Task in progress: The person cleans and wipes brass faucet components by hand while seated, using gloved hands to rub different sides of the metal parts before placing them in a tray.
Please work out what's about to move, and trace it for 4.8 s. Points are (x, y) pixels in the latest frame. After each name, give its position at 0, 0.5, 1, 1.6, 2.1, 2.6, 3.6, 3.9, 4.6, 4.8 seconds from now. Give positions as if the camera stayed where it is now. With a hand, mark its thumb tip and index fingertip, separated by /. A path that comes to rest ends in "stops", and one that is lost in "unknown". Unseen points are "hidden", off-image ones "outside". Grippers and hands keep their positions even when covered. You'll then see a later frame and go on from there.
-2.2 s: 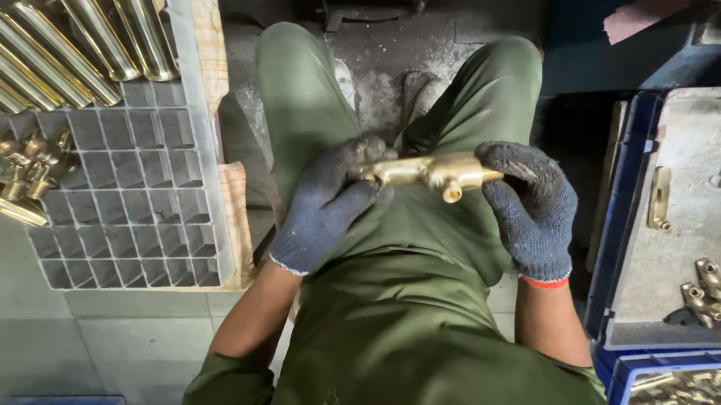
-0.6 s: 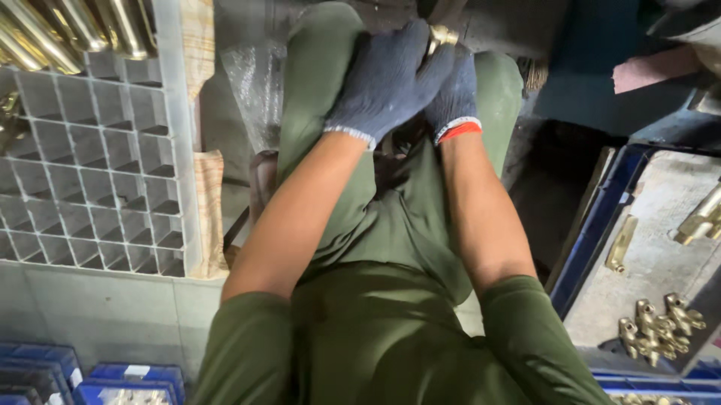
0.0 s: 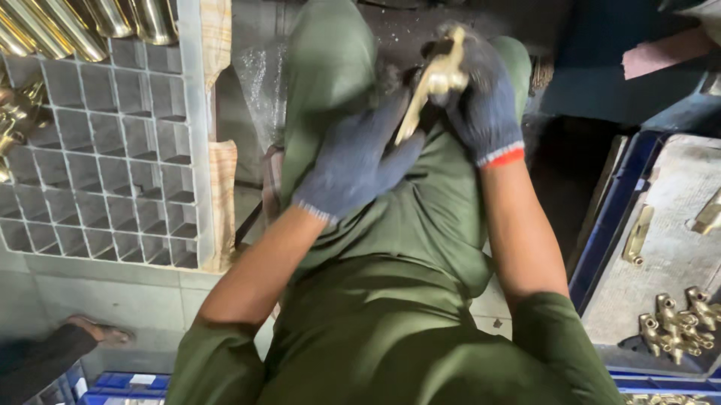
brass faucet body: (434, 81) (446, 35) (422, 101) (439, 30) (421, 133) (437, 32) (444, 32) (423, 67) (424, 20) (426, 21)
left hand: (413, 141)/(406, 98) (445, 65)/(424, 59) (404, 155)/(398, 111) (446, 48)/(418, 54) (373, 159)/(385, 142) (408, 30)/(404, 13) (390, 3)/(400, 11) (369, 50)/(380, 49) outside/(385, 17) outside/(382, 25)
right hand: (447, 69)/(438, 47) (448, 29)/(436, 35) (449, 80)/(445, 55) (450, 18)/(437, 18) (482, 109)/(467, 93) (492, 16)/(475, 26) (503, 14)/(485, 45) (487, 74)/(471, 65) (487, 0)/(474, 14) outside/(473, 21)

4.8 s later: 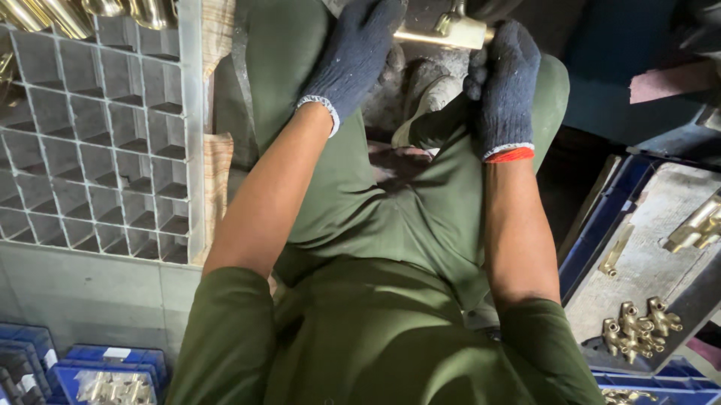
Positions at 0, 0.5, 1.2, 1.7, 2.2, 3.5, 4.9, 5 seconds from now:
brass faucet body: (444, 35) (452, 56) (461, 43) (446, 100) (460, 90) (417, 184) (449, 41) (452, 38)
left hand: (394, 2)/(397, 33) (406, 64)/(401, 74) (491, 75)/(456, 74) (467, 131)/(439, 117) (478, 137)/(456, 118) (370, 209)/(382, 171) (398, 12)/(404, 19) (406, 3)/(413, 19)
right hand: (508, 21)/(490, 41) (509, 25)/(485, 51) (453, 35)/(444, 28) (454, 90)/(453, 70) (471, 60)/(449, 53) (481, 176)/(472, 149) (505, 47)/(507, 65) (505, 43)/(506, 62)

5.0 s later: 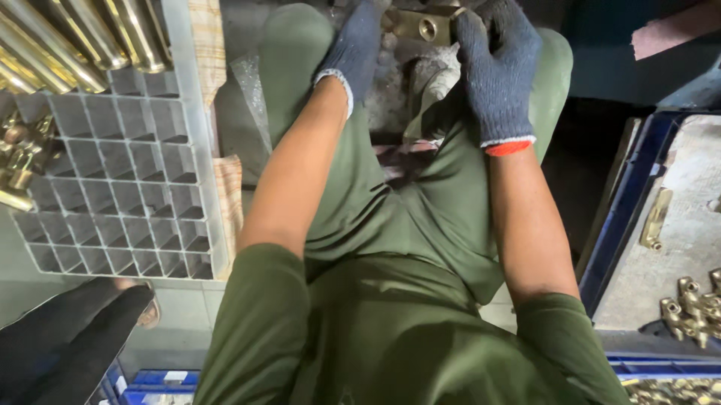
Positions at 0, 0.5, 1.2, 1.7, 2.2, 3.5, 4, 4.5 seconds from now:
brass faucet body: (419, 25) (422, 124) (413, 148) (412, 148) (428, 60) (440, 26) (435, 23) (433, 23)
left hand: (373, 1)/(384, 16) (361, 116)/(372, 86) (357, 148)/(349, 98) (353, 155)/(359, 124) (421, 107)/(407, 73) (419, 15)/(411, 17) outside unknown
right hand: (464, 16)/(471, 35) (476, 152)/(482, 131) (470, 165)/(489, 136) (470, 155)/(484, 126) (442, 57)/(450, 26) (460, 38)/(451, 33) (452, 53)/(438, 58) (449, 48)/(434, 63)

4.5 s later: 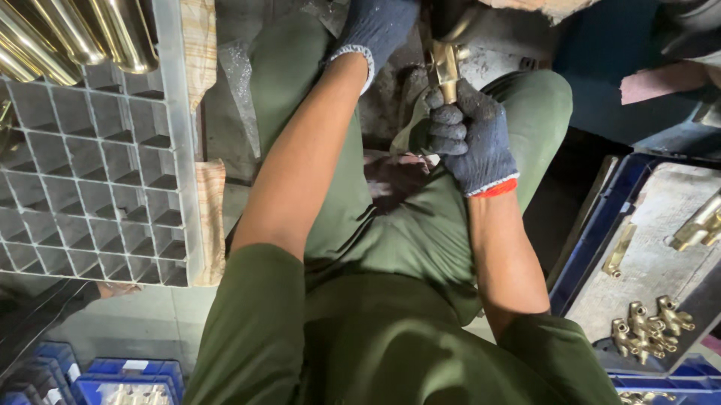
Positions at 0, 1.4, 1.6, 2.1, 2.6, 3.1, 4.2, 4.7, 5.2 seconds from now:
brass faucet body: (444, 58) (469, 37) (470, 34) (460, 49) (465, 52) (464, 53) (452, 197) (471, 51) (462, 30)
right hand: (457, 85)/(441, 101) (538, 29)/(530, 52) (539, 27)/(531, 55) (528, 35)/(512, 69) (524, 61)/(518, 55) (519, 34)/(511, 57) (506, 222)/(511, 197) (532, 32)/(521, 55) (525, 18)/(522, 43)

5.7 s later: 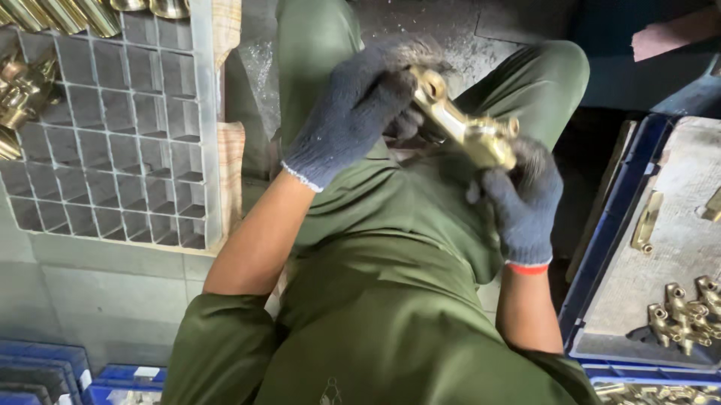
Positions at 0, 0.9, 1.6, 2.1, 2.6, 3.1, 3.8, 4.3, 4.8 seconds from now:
brass faucet body: (462, 124) (458, 48) (460, 37) (455, 133) (449, 66) (449, 64) (485, 93) (499, 41) (493, 47)
left hand: (406, 76)/(424, 61) (426, 36)/(430, 32) (425, 7)/(434, 19) (426, 86)/(439, 76) (428, 8)/(426, 14) (429, 5)/(422, 16) (432, 75)/(448, 57) (458, 49)/(476, 33) (464, 39)/(464, 29)
right hand: (491, 165)/(496, 145) (455, 56)/(465, 79) (453, 42)/(466, 63) (454, 177)/(460, 170) (444, 111)/(457, 116) (443, 101)/(456, 115) (505, 127)/(519, 107) (528, 66)/(541, 56) (513, 77)/(522, 73)

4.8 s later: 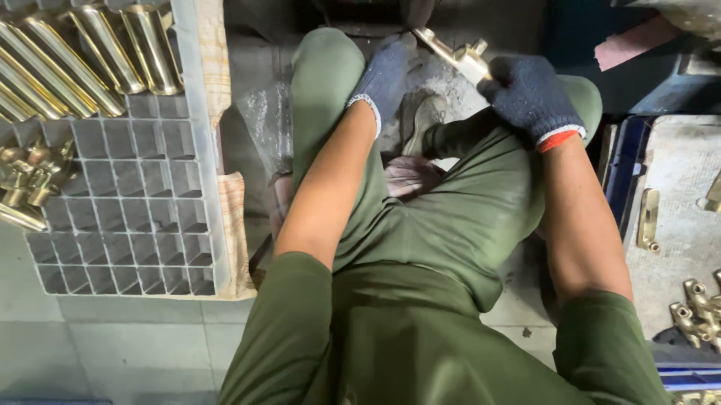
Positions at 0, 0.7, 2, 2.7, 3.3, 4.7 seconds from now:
brass faucet body: (456, 58) (418, 77) (398, 189) (384, 183) (412, 86) (383, 135)
left hand: (428, 55)/(427, 45) (401, 53)/(411, 40) (356, 164)/(409, 161) (353, 215)/(346, 174) (406, 119)/(384, 103) (359, 170)/(354, 156)
right hand: (478, 84)/(488, 79) (415, 115)/(422, 116) (478, 146)/(455, 142) (446, 145)/(430, 152) (419, 68)/(413, 56) (426, 95)/(411, 83)

